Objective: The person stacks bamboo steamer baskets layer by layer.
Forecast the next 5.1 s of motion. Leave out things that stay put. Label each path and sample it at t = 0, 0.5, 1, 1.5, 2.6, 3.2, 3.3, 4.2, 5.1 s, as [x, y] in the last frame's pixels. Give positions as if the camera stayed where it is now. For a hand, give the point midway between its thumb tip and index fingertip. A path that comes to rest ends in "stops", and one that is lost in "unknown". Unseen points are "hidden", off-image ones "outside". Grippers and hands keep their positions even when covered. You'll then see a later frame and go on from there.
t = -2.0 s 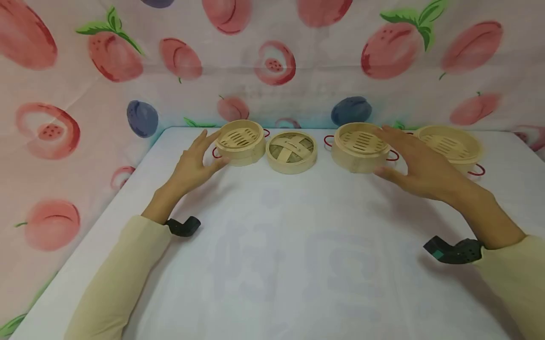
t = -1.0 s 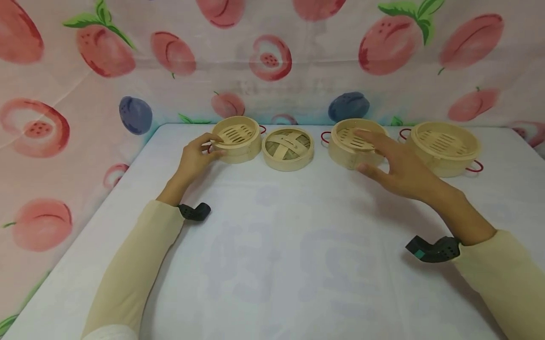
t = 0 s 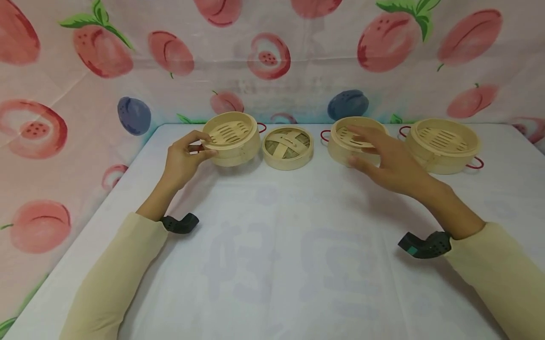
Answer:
bamboo steamer basket with red handles: [232, 139] [249, 140] [273, 150] [297, 168] [331, 193] stops
left hand: [216, 146] [230, 150] [250, 160] [272, 174] [307, 195] stops
right hand: [346, 145] [324, 145] [320, 149] [326, 165] [361, 199] [361, 203] [362, 203] [362, 192] [375, 147]

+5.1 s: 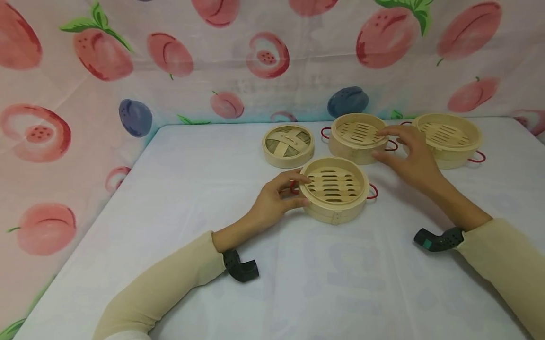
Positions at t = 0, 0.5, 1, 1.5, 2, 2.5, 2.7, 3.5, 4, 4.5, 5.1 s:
bamboo steamer basket with red handles: [359, 139] [357, 139] [357, 139] [357, 141] [360, 138] [361, 126] [359, 127] [346, 144] [345, 148] [343, 153] [339, 159]
left hand: [310, 191] [310, 191] [310, 191] [310, 191] [310, 191] [310, 191] [310, 191] [309, 191] [309, 190] [306, 179] [302, 177]
right hand: [375, 144] [375, 139] [376, 142] [374, 148] [381, 142] [383, 135] [381, 135] [374, 148] [374, 151] [374, 157] [373, 162]

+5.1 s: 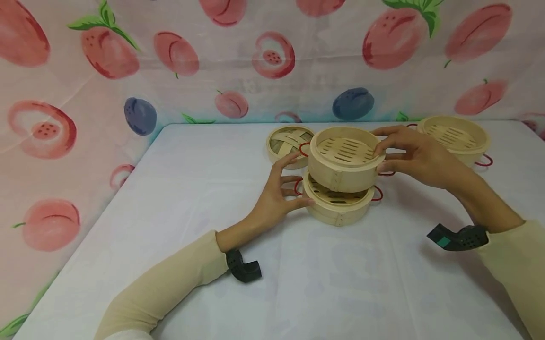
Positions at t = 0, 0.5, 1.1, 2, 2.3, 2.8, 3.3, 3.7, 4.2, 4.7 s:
bamboo steamer basket with red handles: [338, 201] [338, 206] [338, 210] stops
bamboo steamer basket with red handles: [345, 160] [346, 165] [342, 170] [340, 174] stops
right hand: [379, 164] [378, 172] [376, 179] [371, 184] [371, 188] [375, 181] [375, 177] [376, 176] [376, 176] [407, 148]

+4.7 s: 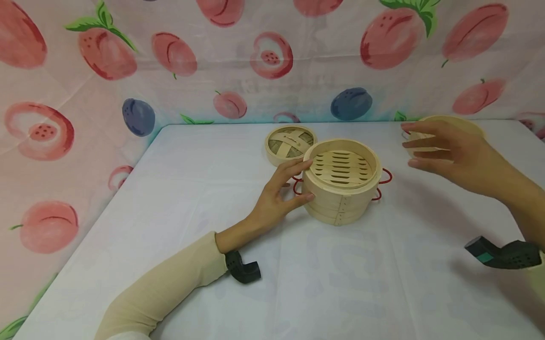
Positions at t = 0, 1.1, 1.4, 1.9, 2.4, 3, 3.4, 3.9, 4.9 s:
bamboo steamer basket with red handles: [448, 135] [448, 135] [448, 135] [447, 143] [447, 143] [450, 138] [451, 129] [446, 126] [424, 122]
right hand: [405, 148] [487, 130] [477, 140] [474, 143] [471, 146] [477, 142] [476, 134] [468, 131] [448, 132]

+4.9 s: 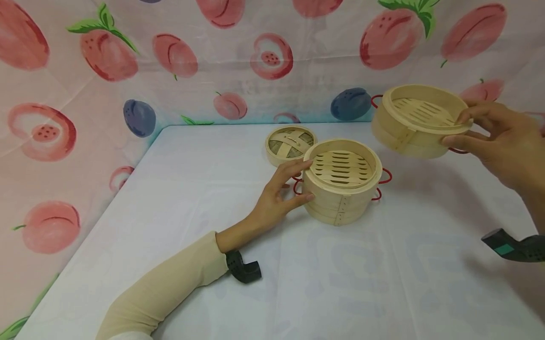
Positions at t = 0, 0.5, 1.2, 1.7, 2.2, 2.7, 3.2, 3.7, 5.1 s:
bamboo steamer basket with red handles: [341, 176] [342, 176] [341, 177] [341, 179] [341, 184] [341, 190] [340, 195] stops
bamboo steamer basket with red handles: [422, 121] [404, 129] [383, 138] [371, 142] [363, 145] [356, 147] [351, 150] [350, 151] [347, 153]
left hand: [311, 181] [311, 180] [311, 180] [311, 180] [310, 178] [307, 175] [306, 175] [306, 175] [306, 164]
right hand: [448, 132] [431, 138] [411, 146] [398, 149] [389, 152] [382, 155] [375, 161] [372, 166] [383, 170]

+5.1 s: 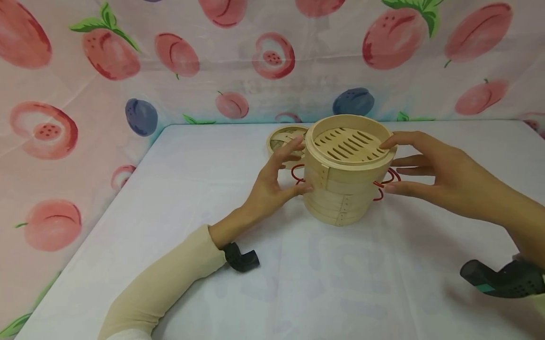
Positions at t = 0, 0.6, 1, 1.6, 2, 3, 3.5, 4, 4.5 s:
left hand: [307, 164] [313, 167] [312, 162] [310, 160] [309, 157] [311, 161] [306, 158] [283, 142] [280, 143]
right hand: [385, 171] [382, 172] [383, 169] [387, 157] [387, 157] [385, 150] [385, 138] stops

